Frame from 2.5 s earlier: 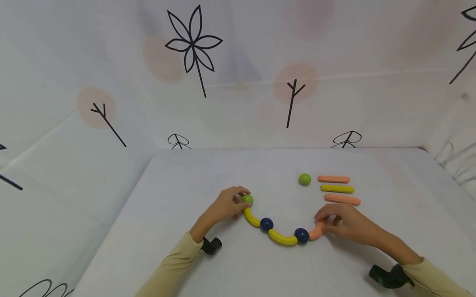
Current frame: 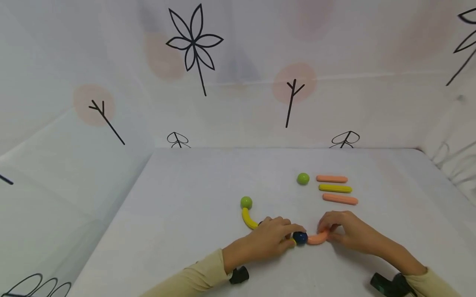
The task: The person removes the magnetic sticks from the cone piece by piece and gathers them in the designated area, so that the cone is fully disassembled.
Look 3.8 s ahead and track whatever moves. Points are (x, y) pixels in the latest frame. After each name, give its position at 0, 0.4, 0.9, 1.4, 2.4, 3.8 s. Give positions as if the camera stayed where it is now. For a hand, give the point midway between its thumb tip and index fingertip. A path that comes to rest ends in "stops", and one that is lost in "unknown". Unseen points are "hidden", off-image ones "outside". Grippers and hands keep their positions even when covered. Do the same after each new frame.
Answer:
peach curved magnetic stick: (318, 239) (324, 237) (333, 237) (354, 223) (373, 189) (374, 182)
left hand: (309, 241) (306, 241) (306, 242) (308, 241) (308, 242) (283, 242)
right hand: (328, 236) (335, 239) (344, 239) (368, 226) (388, 192) (375, 183)

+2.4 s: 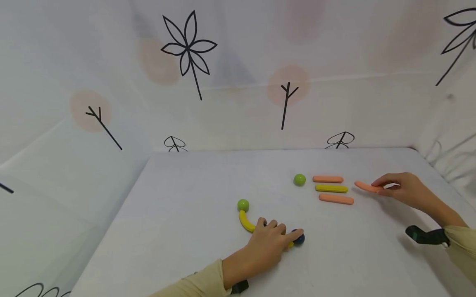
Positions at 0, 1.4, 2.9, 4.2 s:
dark blue ball: (297, 238) (297, 238) (296, 236) (305, 219)
yellow curved magnetic stick: (290, 245) (280, 243) (281, 244) hidden
left hand: (305, 242) (280, 243) (281, 243) unknown
right hand: (383, 191) (370, 182) (298, 240) (311, 220)

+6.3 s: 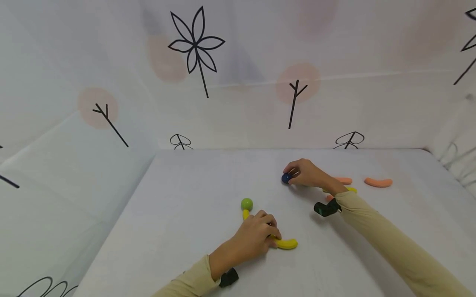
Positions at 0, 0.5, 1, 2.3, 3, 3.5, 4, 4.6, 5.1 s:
yellow curved magnetic stick: (285, 244) (285, 244) (282, 244) (282, 243) (310, 244) (342, 231) (368, 219) (384, 206) (384, 197)
left hand: (287, 244) (286, 244) (281, 239) (274, 232) stops
right hand: (294, 178) (295, 176) (297, 195) (294, 247) (323, 248) (357, 236) (383, 222) (399, 208) (398, 200)

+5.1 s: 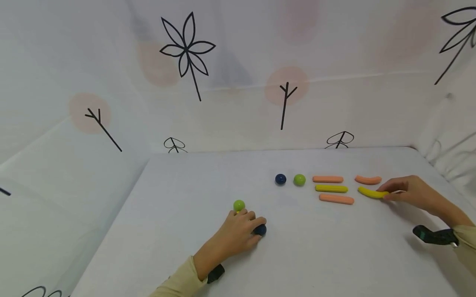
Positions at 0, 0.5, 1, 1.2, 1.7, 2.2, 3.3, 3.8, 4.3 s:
left hand: (270, 230) (270, 230) (269, 231) (266, 230) (256, 230) stops
right hand: (387, 196) (390, 194) (389, 189) (376, 188) (328, 203) (284, 222) (265, 228) stops

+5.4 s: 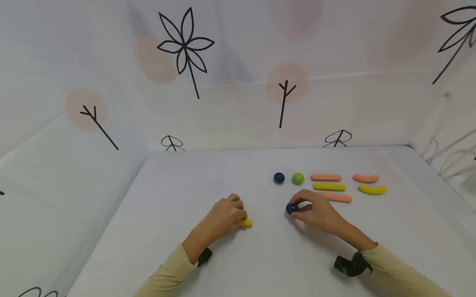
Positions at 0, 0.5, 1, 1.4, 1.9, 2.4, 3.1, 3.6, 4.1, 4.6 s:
dark blue ball: (292, 210) (301, 193) stops
yellow curved magnetic stick: (246, 223) (246, 222) (246, 222) (246, 223) (246, 223) (254, 225) (265, 232) (270, 235) (285, 233) (313, 223)
green ball: hidden hidden hidden hidden hidden hidden (249, 221) (253, 226) (256, 221) (268, 207)
left hand: (253, 225) (253, 226) (253, 226) (253, 226) (254, 226) (257, 228) (262, 224) (266, 232) (268, 226) (279, 210)
right hand: (298, 211) (306, 194) (307, 193) (309, 193) (309, 193) (291, 215) (276, 234) (281, 236) (296, 234) (325, 226)

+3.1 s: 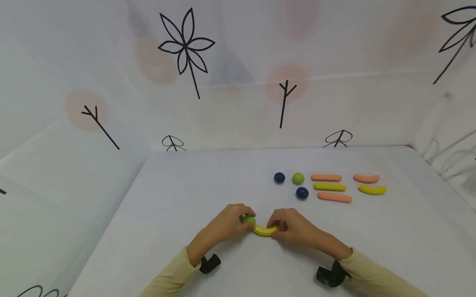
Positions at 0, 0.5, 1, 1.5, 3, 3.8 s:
yellow curved magnetic stick: (266, 232) (271, 234) (285, 232) (313, 223) (378, 209) (377, 204)
green ball: (249, 220) (253, 225) (256, 221) (268, 207) (278, 190) (279, 192)
left hand: (262, 224) (266, 232) (268, 226) (279, 210) (289, 191) (290, 192)
right hand: (276, 234) (281, 236) (296, 234) (325, 226) (392, 212) (393, 206)

